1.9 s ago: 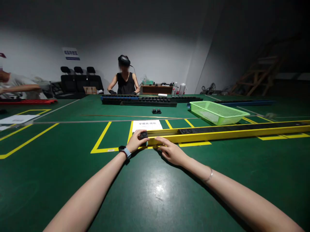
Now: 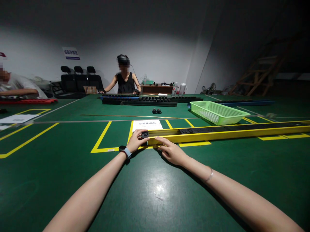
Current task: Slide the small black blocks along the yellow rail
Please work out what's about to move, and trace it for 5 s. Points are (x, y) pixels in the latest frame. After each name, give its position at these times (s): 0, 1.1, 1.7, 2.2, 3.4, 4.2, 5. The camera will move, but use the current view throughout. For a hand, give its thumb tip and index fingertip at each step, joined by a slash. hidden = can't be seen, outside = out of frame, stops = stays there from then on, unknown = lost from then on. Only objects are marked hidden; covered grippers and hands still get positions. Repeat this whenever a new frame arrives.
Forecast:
small black block: (144, 135) (149, 133) (150, 133) (152, 133) (156, 133) (156, 133) (159, 133)
left hand: (149, 139)/(148, 132) (149, 138)/(149, 132) (149, 139)/(147, 134) (149, 139)/(149, 135) (149, 138)/(153, 135) stops
right hand: (163, 152)/(158, 153) (163, 151)/(158, 153) (163, 152)/(158, 153) (163, 152)/(158, 153) (163, 150)/(156, 143) stops

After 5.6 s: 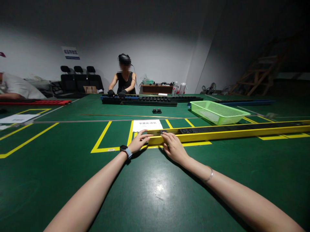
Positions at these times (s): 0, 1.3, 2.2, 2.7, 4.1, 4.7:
small black block: (164, 132) (167, 132) (172, 131) (176, 132) stops
left hand: (150, 138)/(153, 136) (150, 138)/(153, 136) (150, 138)/(153, 136) (150, 138)/(153, 136) (150, 138)/(151, 141) (150, 137)/(151, 142)

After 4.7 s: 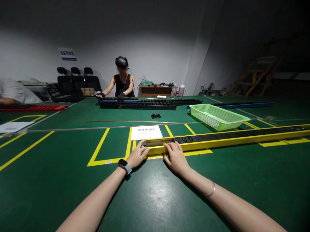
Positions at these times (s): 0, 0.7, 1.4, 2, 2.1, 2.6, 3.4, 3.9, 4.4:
left hand: (149, 149)/(150, 153) (148, 149)/(150, 153) (145, 150)/(149, 149) (122, 179)/(129, 164) (117, 184)/(124, 168) (83, 226)/(94, 204) outside/(91, 206) outside/(90, 210) outside/(94, 207)
right hand: (166, 153)/(163, 145) (166, 153)/(163, 143) (141, 171)/(142, 151) (109, 206)/(116, 176) (102, 217)/(111, 181) outside outside/(79, 227) outside/(74, 230) outside/(74, 225)

